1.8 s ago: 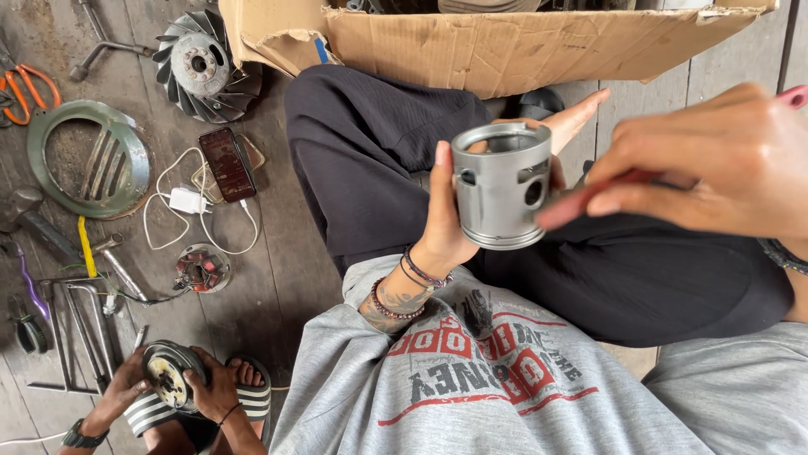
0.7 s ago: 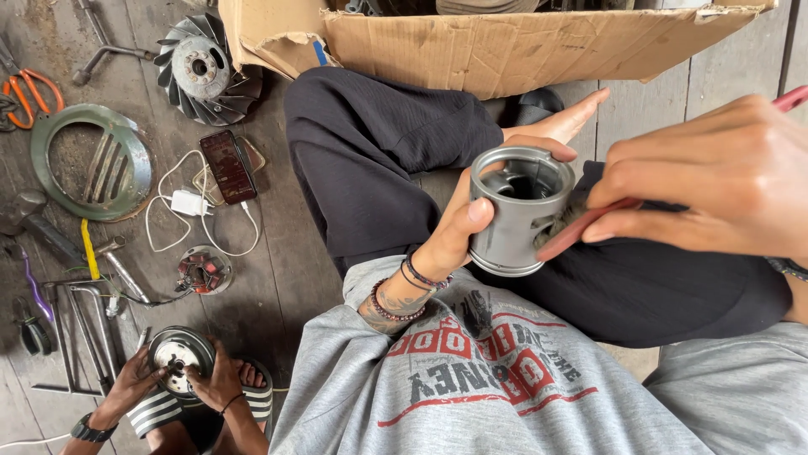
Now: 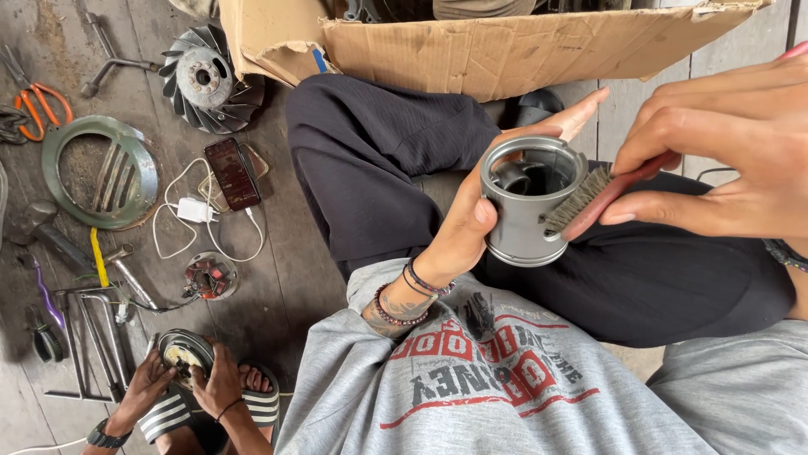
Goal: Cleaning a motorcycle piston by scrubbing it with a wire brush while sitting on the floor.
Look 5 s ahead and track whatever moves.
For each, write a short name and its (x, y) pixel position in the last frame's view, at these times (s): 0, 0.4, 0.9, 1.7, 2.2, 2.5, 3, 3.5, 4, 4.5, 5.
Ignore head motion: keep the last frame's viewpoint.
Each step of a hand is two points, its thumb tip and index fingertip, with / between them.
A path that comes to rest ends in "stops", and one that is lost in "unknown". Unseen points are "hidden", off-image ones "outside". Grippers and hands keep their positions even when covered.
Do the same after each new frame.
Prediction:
silver metal piston: (530, 202) (534, 172) (526, 194) (534, 192) (536, 188) (535, 193) (534, 199) (531, 185) (542, 184) (540, 188) (542, 201)
red-handled wire brush: (650, 166) (638, 152) (649, 136) (646, 164) (647, 156) (653, 190) (662, 152) (654, 144) (648, 184) (649, 188) (648, 176)
left hand: (487, 212)/(545, 135) (565, 245)/(494, 105) (555, 279)/(508, 115) (576, 225)/(502, 119) (560, 200)/(505, 123) (576, 203)/(509, 127) (557, 219)/(521, 131) (554, 200)/(530, 128) (557, 201)/(545, 132) (559, 201)/(541, 128) (561, 221)/(535, 142)
right hand: (609, 210)/(638, 175) (592, 183)/(627, 152) (601, 174)/(629, 143) (608, 200)/(628, 168) (610, 197)/(630, 168) (598, 228)/(617, 204) (613, 210)/(624, 173) (602, 198)/(618, 165) (595, 223)/(612, 200) (595, 227)/(609, 208) (609, 210)/(639, 185)

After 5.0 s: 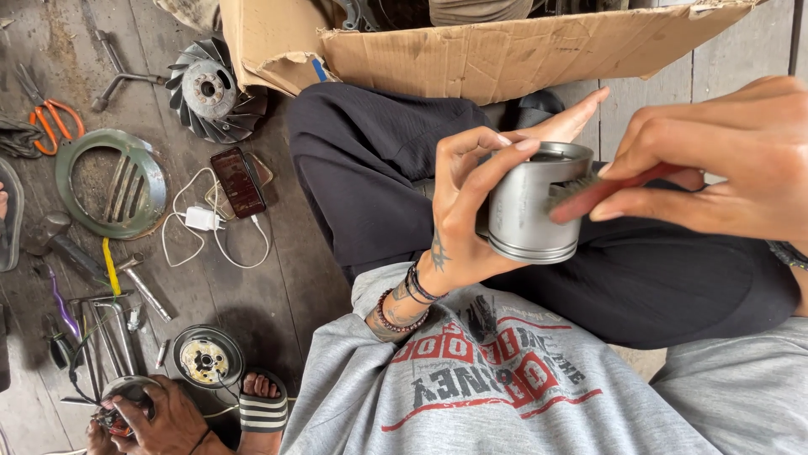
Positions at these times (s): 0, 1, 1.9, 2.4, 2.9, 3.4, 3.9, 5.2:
silver metal piston: (538, 202) (519, 212) (523, 200) (523, 202) (522, 203) (523, 202) (530, 185) (516, 191)
red-handled wire brush: (644, 174) (655, 171) (646, 194) (648, 152) (635, 166) (648, 151) (630, 163) (643, 147)
left hand: (559, 222)/(528, 144) (558, 278)/(496, 148) (568, 241)/(497, 132) (561, 257)/(497, 132) (562, 257)/(499, 128) (566, 255)/(505, 131) (546, 189)/(501, 123) (542, 216)/(485, 138)
right hand: (606, 209)/(635, 184) (618, 217)/(628, 173) (596, 237)/(617, 213) (597, 193)/(624, 169) (590, 197)/(627, 175) (601, 185)/(641, 155) (582, 184)/(625, 167) (608, 163)/(649, 154)

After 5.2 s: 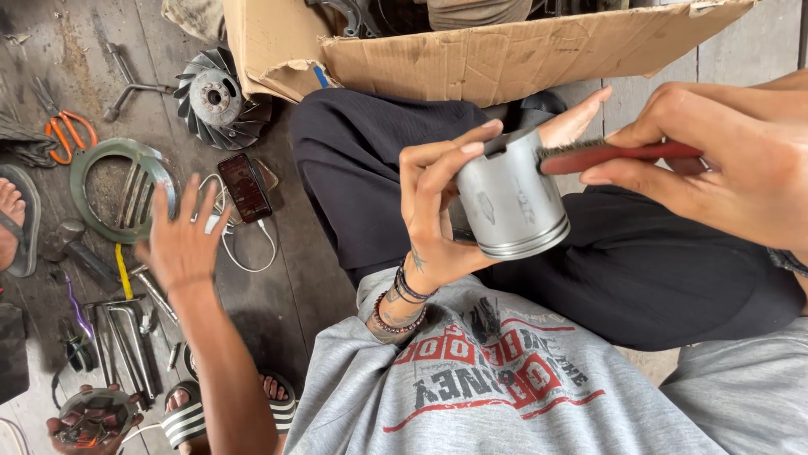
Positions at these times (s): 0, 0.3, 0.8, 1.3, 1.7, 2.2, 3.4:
silver metal piston: (511, 196) (518, 211) (524, 213) (529, 232) (524, 242) (521, 239) (535, 206)
red-handled wire brush: (638, 152) (642, 208) (648, 220) (649, 192) (648, 199) (641, 175) (625, 164)
left hand: (538, 220)/(479, 145) (547, 247)/(505, 169) (551, 246)/(510, 169) (556, 277)/(510, 173) (545, 299)/(505, 177) (539, 294)/(501, 179) (540, 234)/(533, 164)
right hand: (603, 167)/(644, 159) (591, 246)/(615, 220) (593, 260)/(610, 233) (604, 233)/(628, 198) (604, 241)/(624, 208) (605, 208)/(635, 192) (589, 187)/(620, 172)

